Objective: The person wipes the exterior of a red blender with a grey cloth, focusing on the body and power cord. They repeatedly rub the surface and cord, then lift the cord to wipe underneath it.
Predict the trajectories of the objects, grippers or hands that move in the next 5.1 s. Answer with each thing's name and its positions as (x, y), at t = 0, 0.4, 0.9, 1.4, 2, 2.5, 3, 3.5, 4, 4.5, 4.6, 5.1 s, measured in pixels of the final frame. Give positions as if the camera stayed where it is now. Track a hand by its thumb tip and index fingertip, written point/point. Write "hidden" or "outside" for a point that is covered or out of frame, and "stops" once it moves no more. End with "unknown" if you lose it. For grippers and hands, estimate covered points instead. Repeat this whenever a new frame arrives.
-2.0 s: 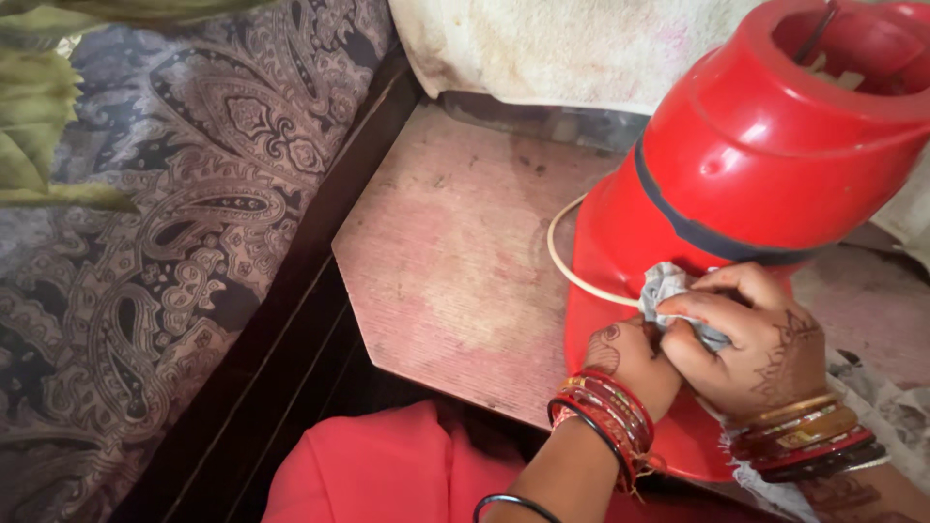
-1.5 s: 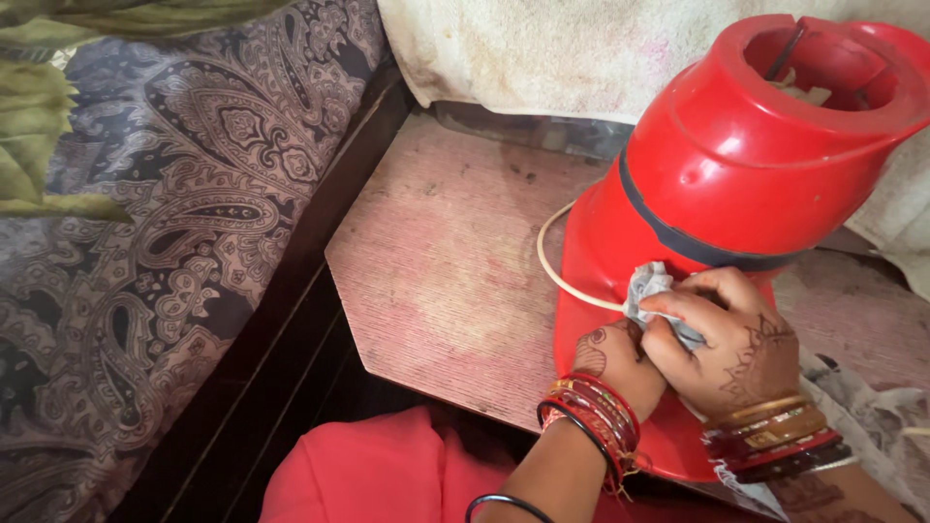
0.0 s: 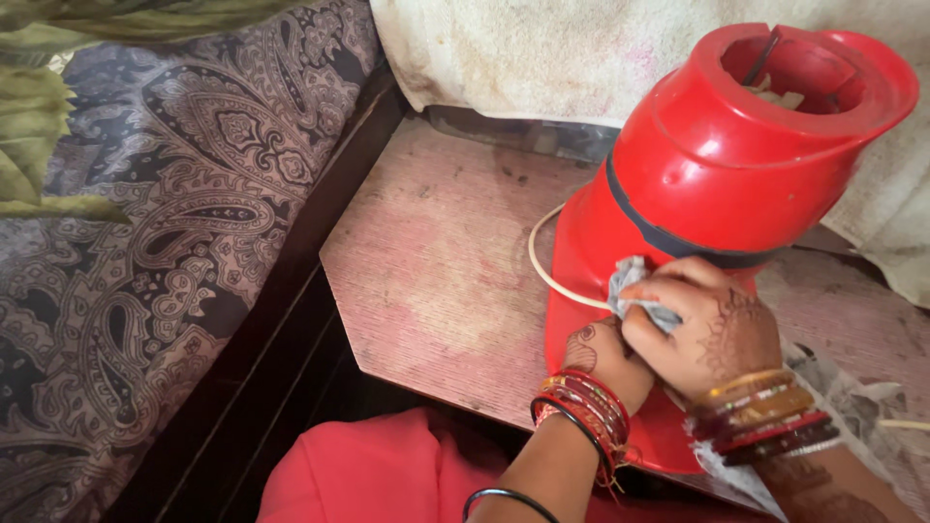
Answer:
grey cloth: (631, 282) (623, 272) (621, 265) (621, 257) (627, 265) (638, 277) (633, 272) (630, 273) (627, 264) (619, 260) (621, 248) (616, 256)
left hand: (653, 345)/(643, 338) (647, 340)/(644, 329) (650, 340)/(643, 328) (651, 336)/(638, 334) (651, 341)/(641, 329) (650, 336)/(647, 318) (658, 338)/(639, 335) (657, 339)/(640, 337) (660, 336)/(642, 329) (661, 340)/(644, 335) stops
right hand: (635, 316)/(629, 300) (625, 304)/(623, 288) (621, 289)/(622, 274) (620, 282)/(621, 266) (625, 286)/(632, 268) (642, 286)/(654, 267) (633, 285)/(639, 271) (634, 289)/(634, 270) (628, 299)/(628, 282) (614, 288)/(619, 281) (613, 283)/(618, 276) (611, 290)/(615, 277)

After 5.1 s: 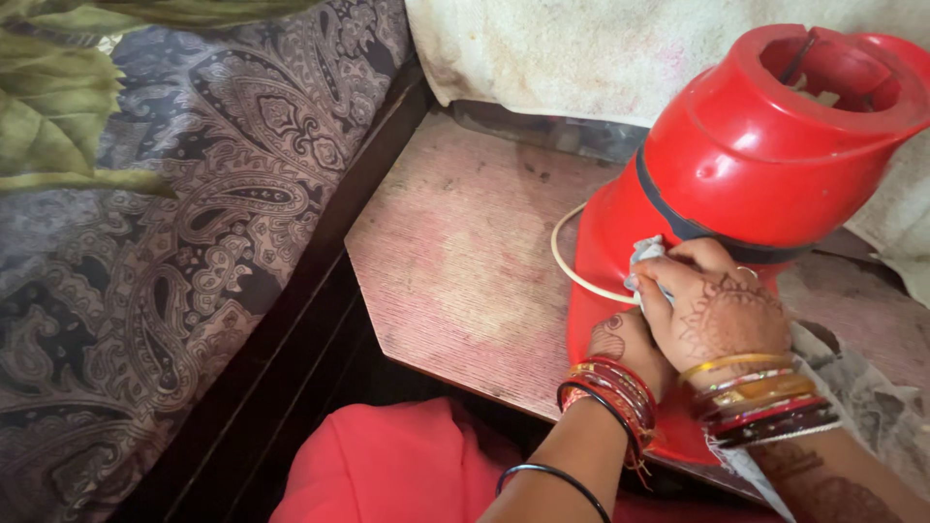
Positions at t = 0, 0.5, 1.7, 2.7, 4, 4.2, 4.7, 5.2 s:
grey cloth: (648, 251) (659, 256) (712, 309) (816, 395) (810, 429) (802, 459) (801, 454) (796, 443)
white power cord with plug: (623, 299) (631, 300) (654, 297) (763, 266) (750, 337) (752, 340) (751, 338) (744, 330)
left hand: (685, 343)/(666, 336) (687, 334)/(669, 330) (686, 335)/(669, 333) (783, 309)/(777, 313) (726, 209)/(728, 225) (744, 175)/(756, 223) (742, 166)/(725, 224) (728, 167)/(689, 226)
right hand: (642, 285)/(646, 273) (651, 282)/(653, 268) (682, 306)/(701, 286) (809, 261)/(761, 253) (781, 236)/(766, 223) (780, 255)/(793, 235) (780, 263)/(778, 234) (756, 253)/(754, 242)

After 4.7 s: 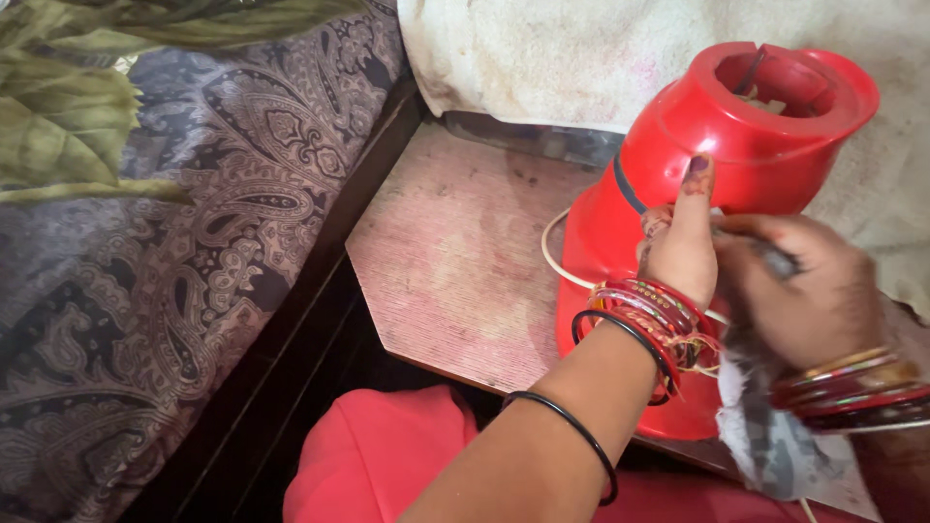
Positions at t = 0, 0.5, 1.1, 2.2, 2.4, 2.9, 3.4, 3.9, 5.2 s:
grey cloth: (759, 414) (756, 406) (751, 406) (751, 378) (754, 393) (744, 393) (757, 367) (752, 371) (692, 434)
white power cord with plug: (715, 315) (711, 310) (709, 308) (613, 288) (611, 290) (720, 245) (728, 268) (721, 243) (688, 248)
left hand: (699, 162)/(693, 216) (689, 163)/(662, 219) (683, 169)/(668, 223) (686, 202)/(703, 215) (693, 200)/(716, 209) (694, 208)/(737, 224) (715, 229)/(741, 207) (711, 244)/(726, 210) (665, 219)/(705, 165)
right hand: (735, 246)/(734, 221) (715, 239)/(716, 229) (706, 248)/(702, 238) (735, 244)/(719, 236) (720, 247)/(719, 245) (712, 254)/(739, 249) (775, 260)/(748, 243) (756, 249)/(739, 234) (694, 287)/(731, 244)

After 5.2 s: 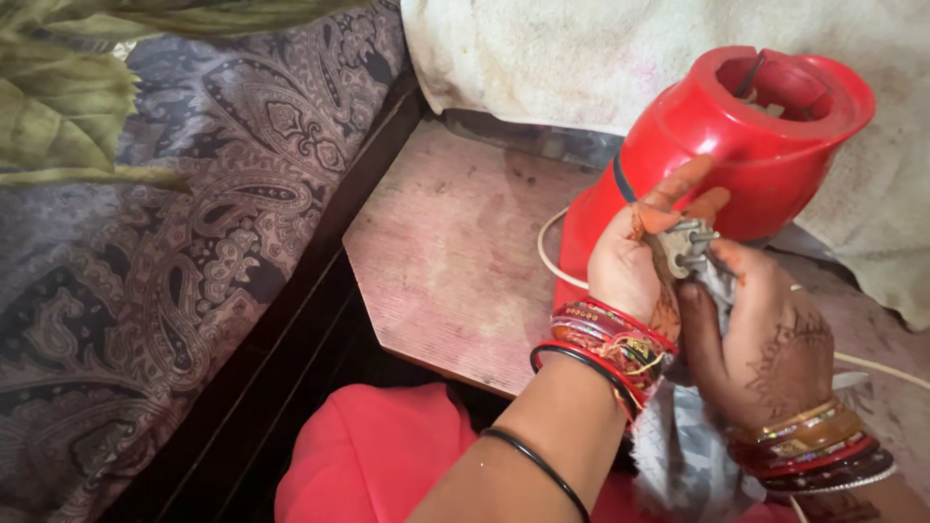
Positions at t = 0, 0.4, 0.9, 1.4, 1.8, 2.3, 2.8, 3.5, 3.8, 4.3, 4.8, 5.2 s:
grey cloth: (683, 429) (694, 432) (704, 435) (707, 437) (695, 436) (702, 435) (711, 429) (726, 423) (762, 423) (783, 399) (796, 393) (786, 371)
white power cord with plug: (683, 247) (680, 252) (682, 255) (685, 253) (667, 236) (658, 231) (663, 224) (639, 239) (638, 244) (674, 231) (723, 229) (726, 227)
left hand: (662, 218)/(702, 166) (646, 223)/(693, 219) (645, 224)/(696, 226) (643, 218)/(707, 218) (624, 204)/(680, 205) (613, 204)/(660, 194) (600, 149)/(636, 150) (552, 139)/(567, 161) (516, 150)/(527, 165) (539, 231)/(457, 325) (646, 259)/(627, 273) (651, 261)/(638, 278)
right hand: (688, 285)/(725, 244) (702, 288)/(715, 264) (708, 284)/(720, 266) (711, 275)/(715, 259) (690, 288)/(709, 256) (693, 295)/(718, 256) (692, 301)/(714, 281) (699, 295)/(716, 274) (746, 307)/(757, 275) (790, 270)/(803, 262) (816, 257)/(828, 253) (806, 255)/(846, 228)

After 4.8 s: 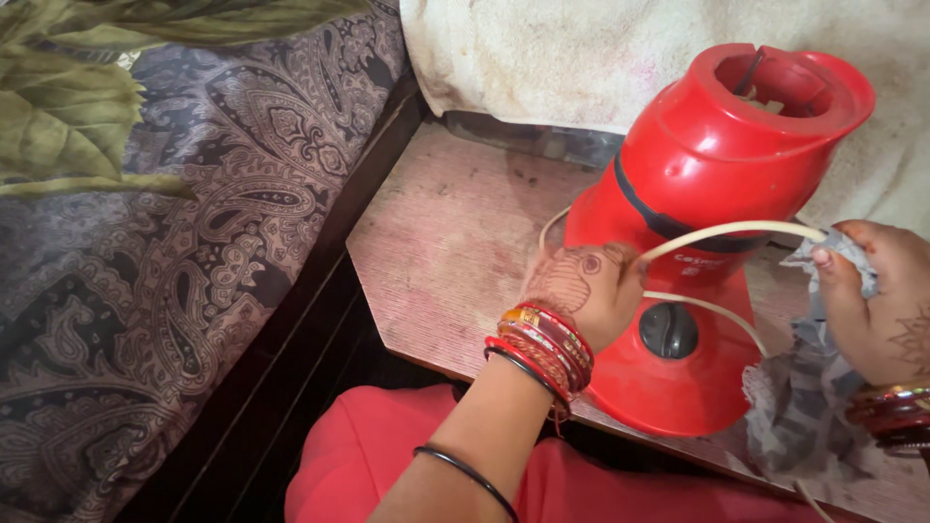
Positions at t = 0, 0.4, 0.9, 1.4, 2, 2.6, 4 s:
grey cloth: (802, 392) (792, 371) (748, 375) (751, 386) (753, 392) (759, 391) (752, 394)
white power cord with plug: (727, 228) (729, 227) (695, 254) (710, 258) (732, 254) (550, 257) (539, 255)
left hand: (648, 260)/(630, 274) (654, 261)/(641, 278) (680, 261)/(678, 262) (689, 269)/(687, 267) (751, 231)/(730, 281) (749, 212)/(707, 283) (772, 205)/(708, 260)
right hand: (822, 255)/(834, 250) (810, 254)/(851, 227) (731, 273)/(713, 220) (748, 264)/(726, 222) (748, 263)/(751, 235) (743, 245)/(758, 220) (741, 265)/(752, 236)

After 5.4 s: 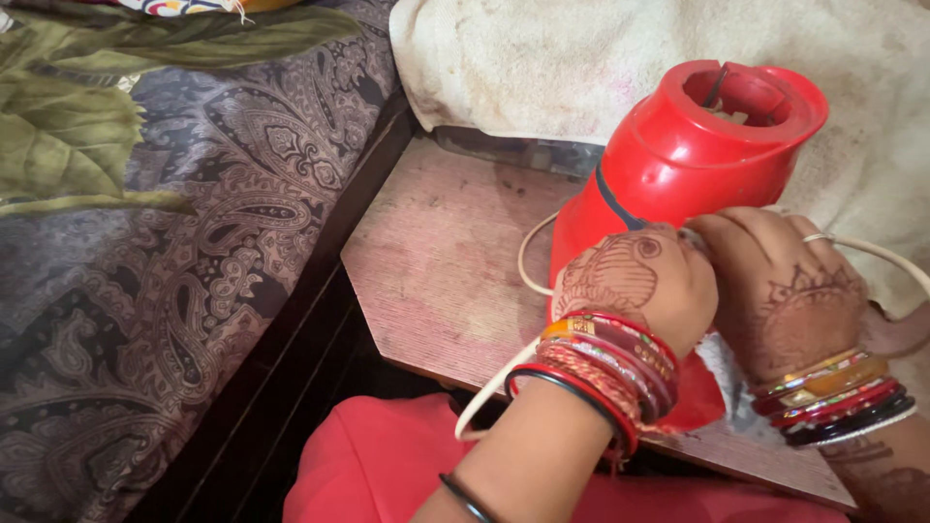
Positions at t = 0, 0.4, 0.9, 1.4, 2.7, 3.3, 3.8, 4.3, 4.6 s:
grey cloth: (727, 378) (745, 370) (707, 356) (701, 352) (676, 287) (686, 337) (689, 344) (671, 338) (679, 341)
white power cord with plug: (523, 269) (701, 246) (670, 289) (543, 305) (534, 316) (528, 307) (528, 309) (522, 292) (522, 299)
left hand: (685, 251)/(665, 284) (660, 256)/(654, 286) (648, 232)/(657, 294) (663, 222)/(672, 288) (658, 227)/(658, 256) (660, 212)/(662, 280) (661, 187)/(641, 260) (649, 239)/(640, 254) (643, 253)/(640, 291)
right hand: (704, 264)/(703, 232) (743, 239)/(735, 212) (685, 279)/(682, 236) (681, 286)/(677, 250) (694, 268)/(690, 232) (675, 262)/(679, 238) (676, 262)/(671, 240) (656, 263)/(653, 242) (657, 266)/(653, 249)

